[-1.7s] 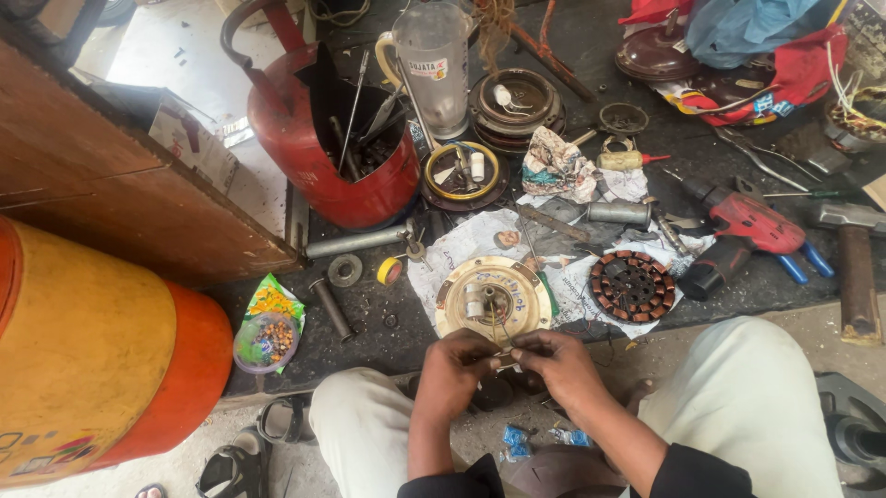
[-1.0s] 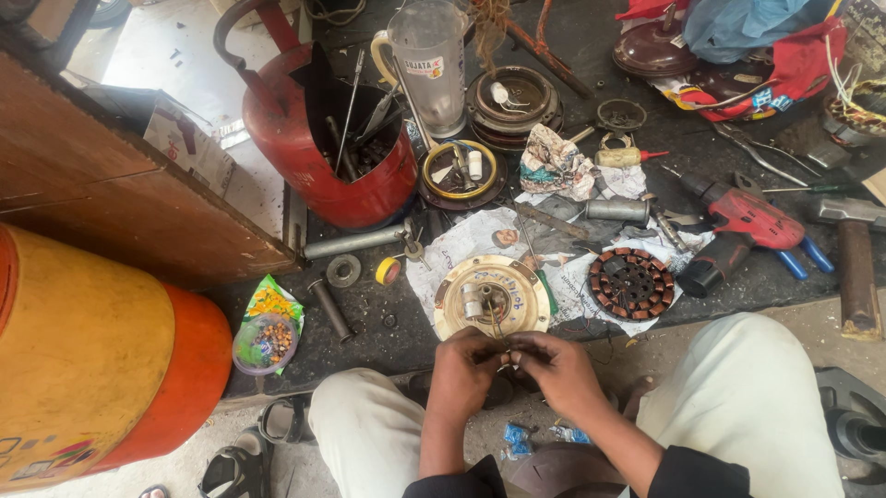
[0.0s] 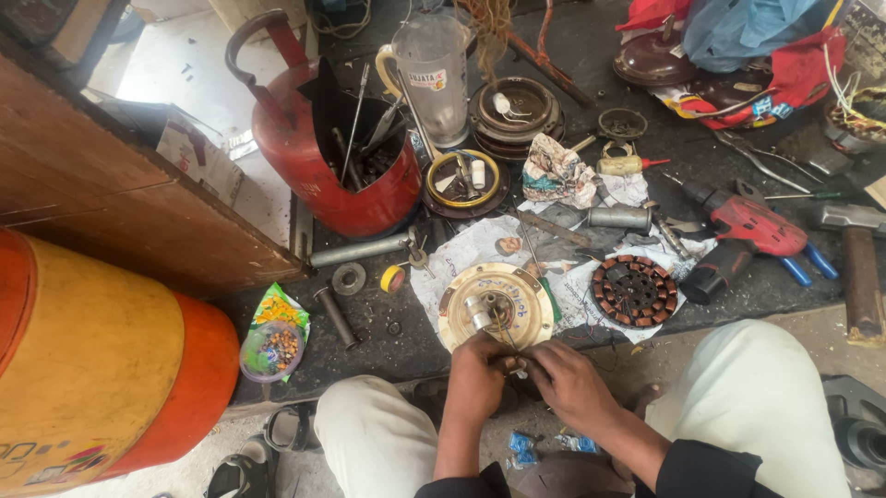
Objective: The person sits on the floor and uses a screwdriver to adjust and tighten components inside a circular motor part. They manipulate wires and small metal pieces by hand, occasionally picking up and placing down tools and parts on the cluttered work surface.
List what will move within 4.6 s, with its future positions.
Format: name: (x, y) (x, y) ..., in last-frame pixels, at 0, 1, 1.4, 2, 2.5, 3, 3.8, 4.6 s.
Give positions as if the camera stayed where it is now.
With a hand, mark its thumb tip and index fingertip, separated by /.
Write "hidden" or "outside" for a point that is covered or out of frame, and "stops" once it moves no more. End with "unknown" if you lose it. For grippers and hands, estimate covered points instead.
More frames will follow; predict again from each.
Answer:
thin motor wires with small white connector: (514, 361) (517, 362) (517, 361) (497, 345) (491, 347) (508, 350) (514, 329) (514, 333)
left hand: (513, 362)/(513, 351) (503, 366)/(512, 353) (508, 368)/(516, 355) (486, 371)/(496, 357) (484, 359)/(478, 345) (513, 370)/(504, 350) (511, 368)/(518, 353) (504, 362)/(511, 342)
right hand: (534, 366)/(530, 355) (540, 367)/(541, 347) (536, 359)/(534, 356) (509, 335)/(515, 334) (491, 332)/(497, 343) (513, 331)/(510, 337) (526, 319)/(522, 314) (525, 345)/(518, 327)

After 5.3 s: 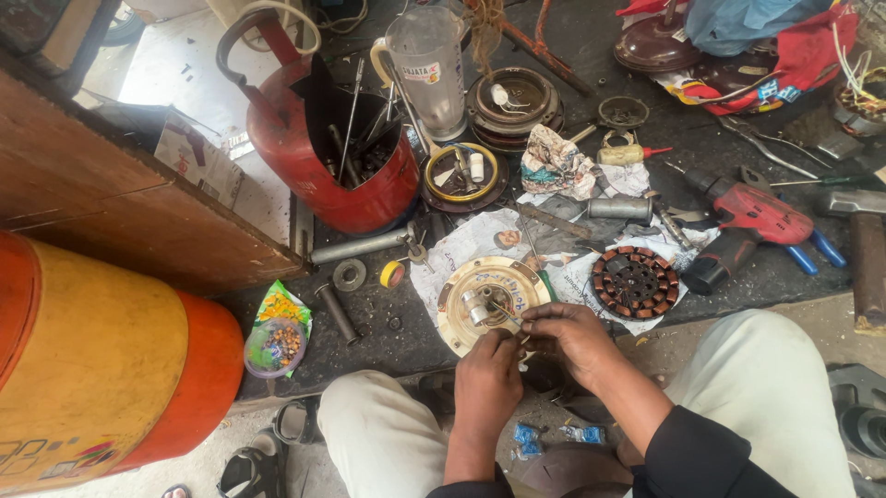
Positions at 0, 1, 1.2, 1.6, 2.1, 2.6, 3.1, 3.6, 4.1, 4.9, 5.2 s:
left hand: (514, 353)/(517, 341) (507, 338)/(506, 334) (512, 338)/(514, 334) (517, 335)/(518, 333) (521, 350)/(518, 339) stops
right hand: (534, 323)/(527, 317) (534, 328)/(526, 320) (534, 324)/(529, 318) (530, 337)/(524, 325) (533, 349)/(521, 319) (536, 350)/(526, 333) (537, 349)/(526, 331) (538, 347)/(530, 333) (535, 333)/(532, 340) (547, 354)/(534, 333) (534, 342)/(530, 353)

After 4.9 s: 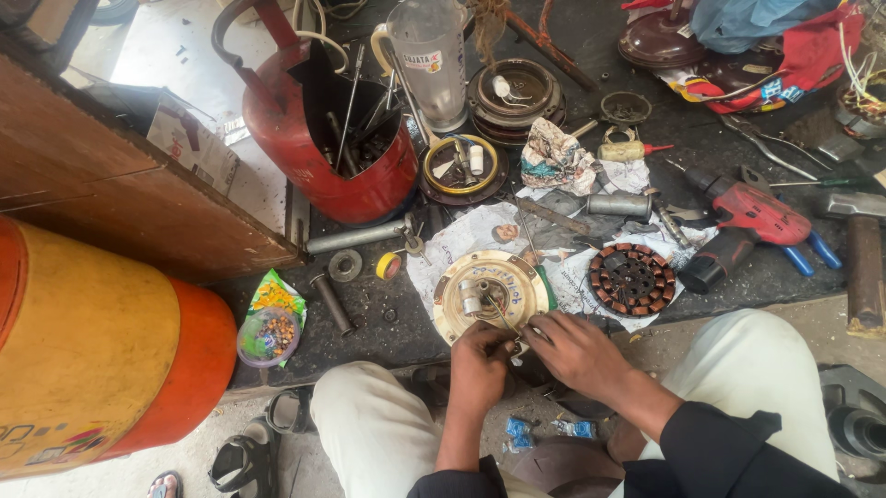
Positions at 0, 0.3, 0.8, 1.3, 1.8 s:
right hand: (541, 349)/(529, 328) (529, 337)/(525, 347) (537, 348)/(532, 334) (540, 353)/(537, 333) (557, 304)/(548, 316)

